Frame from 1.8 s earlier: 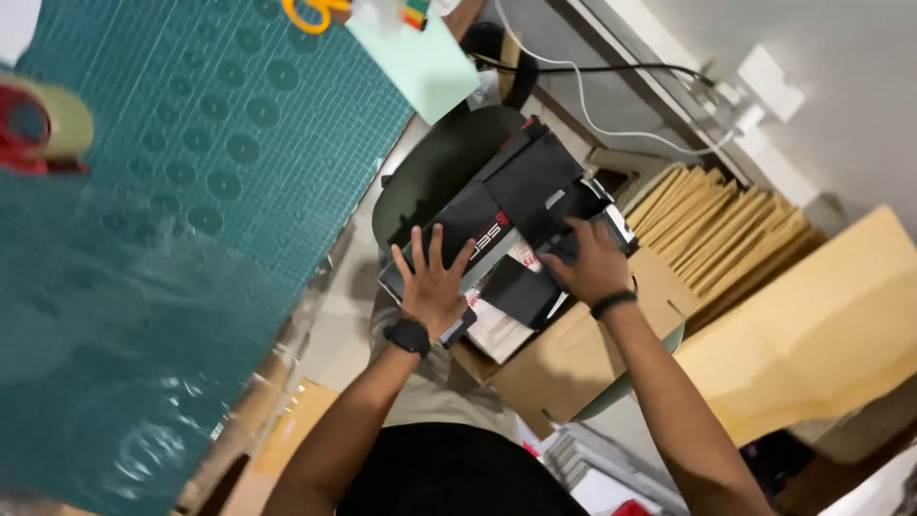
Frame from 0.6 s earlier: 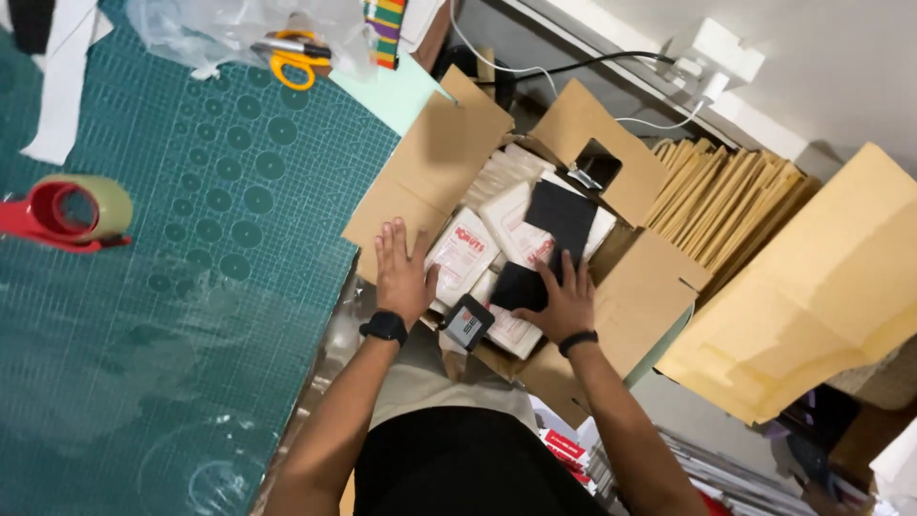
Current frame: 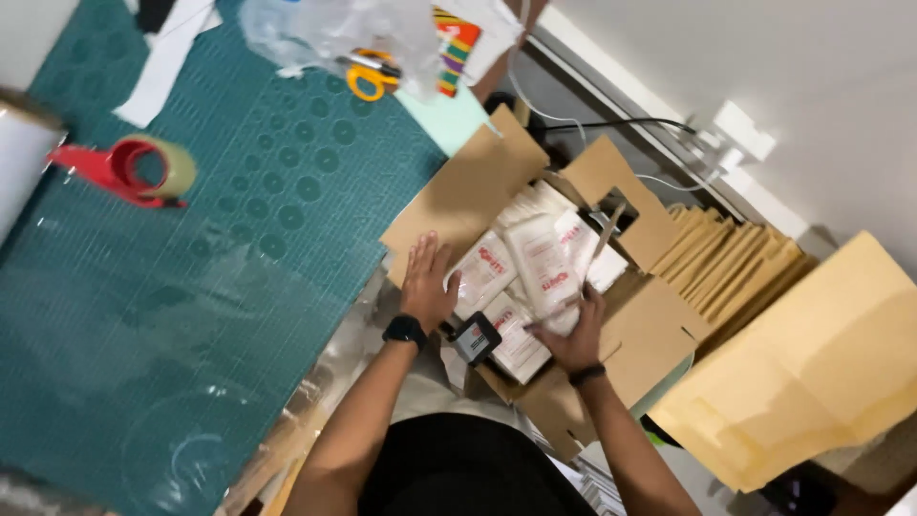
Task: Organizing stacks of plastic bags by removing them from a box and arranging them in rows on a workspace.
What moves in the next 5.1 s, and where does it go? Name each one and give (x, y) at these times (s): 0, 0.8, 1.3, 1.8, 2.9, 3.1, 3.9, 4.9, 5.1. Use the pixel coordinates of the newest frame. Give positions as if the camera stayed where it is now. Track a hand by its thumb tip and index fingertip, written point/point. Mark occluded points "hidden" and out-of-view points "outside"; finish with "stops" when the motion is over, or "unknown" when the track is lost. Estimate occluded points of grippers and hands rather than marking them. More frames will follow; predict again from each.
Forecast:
notched cardboard insert, black on one side: (596, 258) (417, 123) stops
white pack of donut bags: (543, 264) (533, 257) (551, 273) (446, 403) (63, 387) stops
white pack of donut bags: hidden hidden hidden hidden hidden hidden hidden (299, 418) (228, 360)
white pack of donut bags: hidden hidden hidden hidden hidden hidden hidden (264, 412) (198, 391)
left hand: (459, 269)/(451, 243) (482, 345)/(473, 313) (472, 352)/(448, 338) (422, 415)/(419, 387) (38, 415)/(59, 397) (31, 429)/(19, 431) (279, 405)/(259, 387) (283, 457)/(267, 415) (196, 454)/(198, 412)
right hand: (527, 332)/(571, 300) (512, 306)/(560, 255) (551, 304)/(562, 273) (491, 435)/(442, 396) (380, 416)/(384, 395) (415, 392)/(417, 372) (466, 255)/(490, 232) (236, 458)/(186, 408) (190, 405)/(175, 376)

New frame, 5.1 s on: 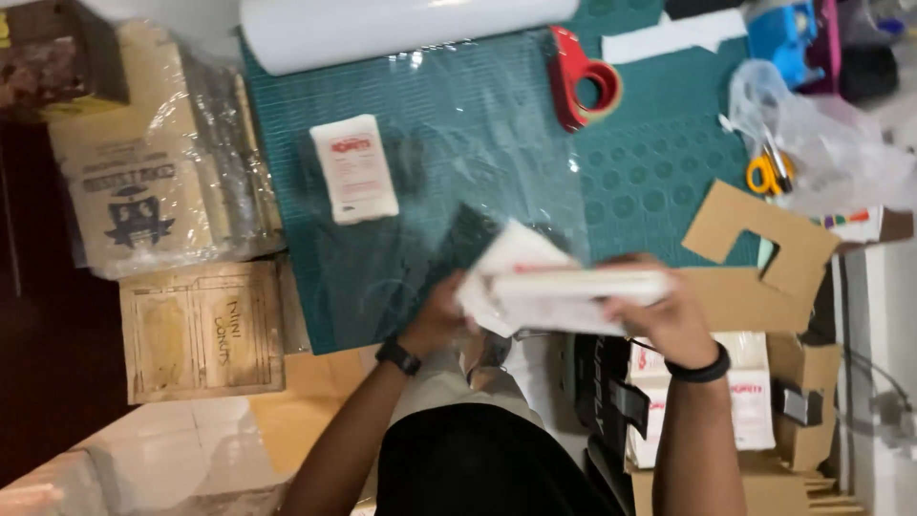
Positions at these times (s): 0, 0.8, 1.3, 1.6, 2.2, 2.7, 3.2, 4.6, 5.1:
white pack of donut bags: (509, 265) (415, 159) stops
white pack of donut bags: (580, 294) (486, 149) stops
white pack of donut bags: hidden hidden hidden hidden hidden hidden hidden (660, 368) (735, 336)
left hand: (488, 322)/(482, 287) (397, 181)/(365, 154) (347, 178)/(315, 158) (352, 169)/(337, 170) (340, 170)/(320, 165) (352, 183)/(325, 161) (434, 240)/(428, 213) (539, 198)/(538, 168) (494, 205)/(486, 167)
right hand: (599, 307)/(600, 276) (495, 166)/(509, 160) (464, 174)/(483, 141) (400, 226)/(395, 159) (395, 206)/(384, 176) (470, 172)/(492, 138) (584, 123)/(600, 107) (661, 366)/(662, 342) (755, 340)/(751, 344)

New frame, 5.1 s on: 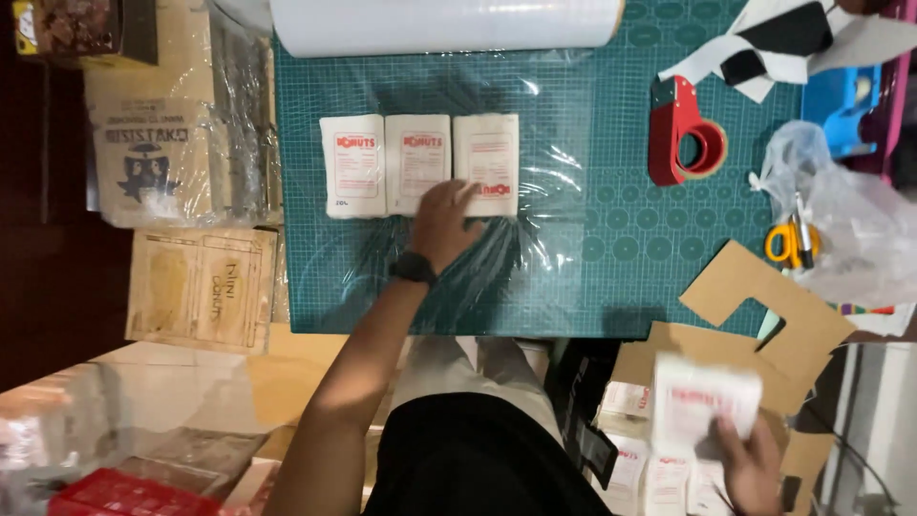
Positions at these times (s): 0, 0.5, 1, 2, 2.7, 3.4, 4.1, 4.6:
white pack of donut bags: (704, 406) (553, 179) (559, 167) (550, 164) stops
left hand: (482, 223)/(480, 183) (481, 211)/(489, 195) (477, 208)/(482, 195) (432, 184)/(419, 148) (353, 172)/(320, 153) (332, 154)/(322, 154) (397, 164)/(394, 167) (342, 153)/(316, 130)
right hand: (721, 415)/(718, 417) (574, 175)/(559, 174) (575, 149)/(585, 153) (497, 171)/(516, 137) (484, 187)/(502, 150) (485, 187)/(503, 151) (484, 187)/(502, 153) (438, 215)/(451, 166)

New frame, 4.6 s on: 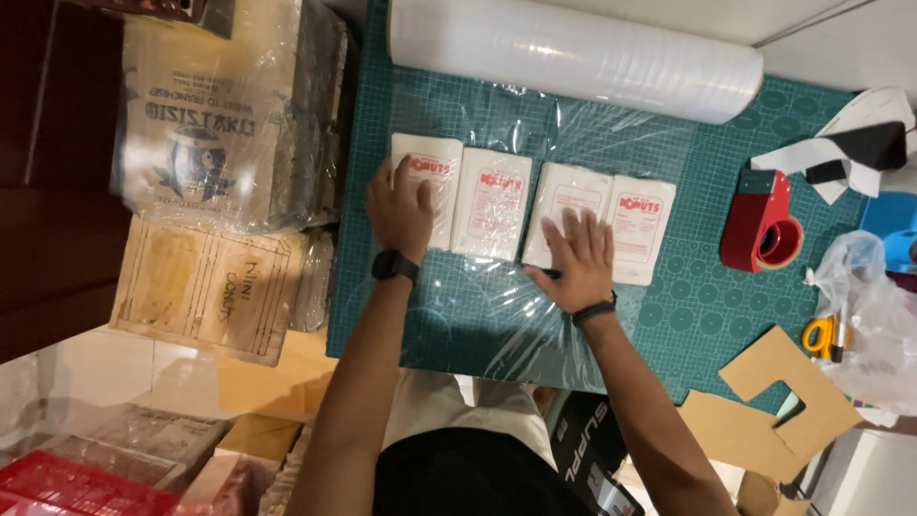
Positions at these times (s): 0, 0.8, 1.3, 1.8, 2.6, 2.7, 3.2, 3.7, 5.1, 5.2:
white pack of donut bags: hidden hidden hidden hidden hidden hidden (743, 515) (579, 484) (432, 202) (436, 203)
white pack of donut bags: hidden hidden hidden hidden hidden hidden outside (612, 498) (525, 254) (516, 221)
white pack of donut bags: hidden hidden hidden hidden hidden hidden outside (638, 511) (539, 287) (530, 254)
left hand: (426, 183)/(406, 156) (483, 225)/(489, 194) (501, 234)/(504, 200) (515, 297)/(505, 263) (564, 408)/(566, 370) (555, 412)/(560, 376) (546, 427)/(553, 393) (575, 507)/(575, 426) (416, 222)/(396, 225) (416, 220)/(396, 223)
right hand: (520, 268)/(546, 221) (530, 267)/(522, 250) (604, 251)/(626, 226) (715, 490)/(735, 490) (686, 452)/(712, 457) (691, 460)/(712, 459) outside outside/(677, 495) (539, 308)/(528, 303) (526, 277)/(518, 272)

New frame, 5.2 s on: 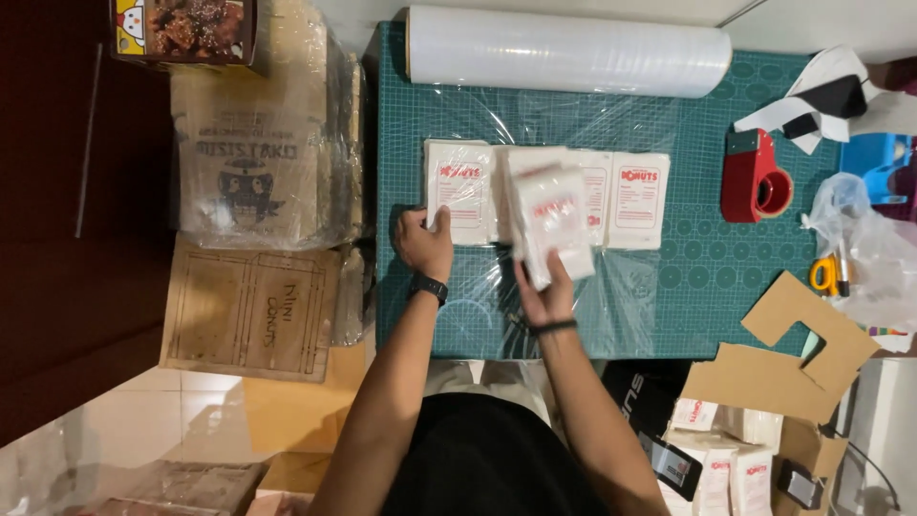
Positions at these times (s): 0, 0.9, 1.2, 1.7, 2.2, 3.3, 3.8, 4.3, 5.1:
white pack of donut bags: (536, 198) (521, 181) stops
white pack of donut bags: (553, 225) (581, 190) (582, 192) (591, 194) stops
white pack of donut bags: hidden hidden hidden hidden hidden (772, 448) (693, 247) (644, 201) (650, 200)
white pack of donut bags: hidden hidden hidden hidden hidden (720, 412) (507, 327) (493, 317) (455, 217)
white pack of donut bags: hidden hidden hidden hidden hidden (729, 420) (508, 332) (497, 324) (488, 229)
white pack of donut bags: hidden hidden hidden hidden hidden (747, 431) (519, 338) (508, 330) (528, 234)
left hand: (444, 210)/(427, 215) (443, 208)/(427, 183) (527, 250)/(527, 212) (529, 315)/(527, 274) (577, 384)/(580, 339) (681, 437)/(670, 356) (478, 340)/(459, 311) (462, 329)/(444, 301) (453, 199)/(441, 188)
right hand: (555, 243)/(544, 243) (562, 218)/(553, 260) (585, 227)/(614, 210) (726, 414)/(749, 414) (687, 412)/(713, 389) (809, 479)/(819, 420) (717, 256)/(700, 250) (647, 228)/(686, 224) (538, 246)/(539, 240)

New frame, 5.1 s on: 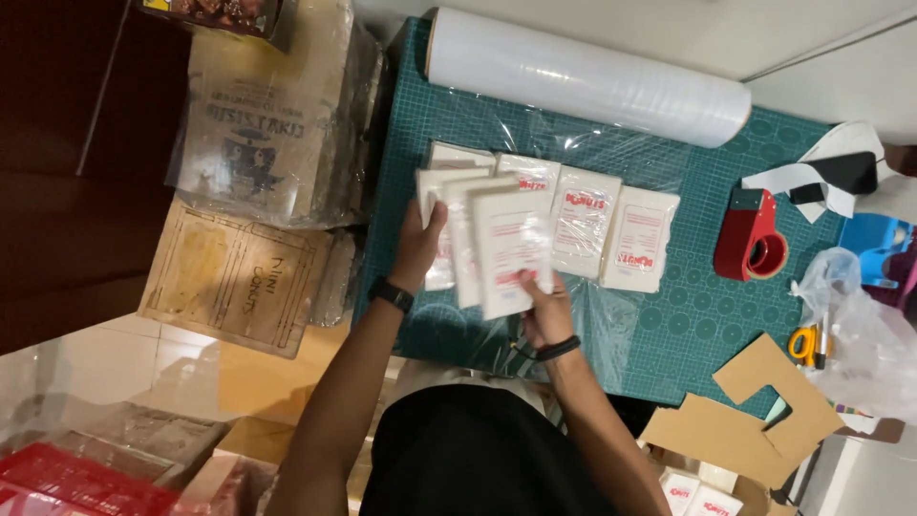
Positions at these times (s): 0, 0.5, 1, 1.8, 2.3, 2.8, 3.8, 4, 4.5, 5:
white pack of donut bags: (444, 222) (462, 203) (455, 198) stops
white pack of donut bags: (476, 239) (520, 219) (518, 211) stops
white pack of donut bags: (513, 252) (537, 228) (581, 218) stops
white pack of donut bags: hidden hidden hidden hidden hidden hidden (670, 512) (677, 513) outside (645, 250)
bundle of white donut bag packs: hidden hidden hidden hidden hidden hidden outside outside outside (448, 474)
left hand: (444, 204)/(436, 191) (456, 181)/(432, 160) (444, 170)/(429, 160) (471, 208)/(443, 158) (507, 278)/(545, 237) (565, 390)/(568, 349) (561, 433)/(576, 395) (551, 436)/(570, 403) outside (456, 499)/(439, 465)
right hand: (519, 266)/(523, 260) (536, 243)/(546, 240) (597, 235)/(602, 231) (591, 241)/(616, 233) (567, 294)/(600, 258) (697, 498)/(711, 466) outside/(633, 490) outside/(642, 503) outside (634, 303)/(675, 267)

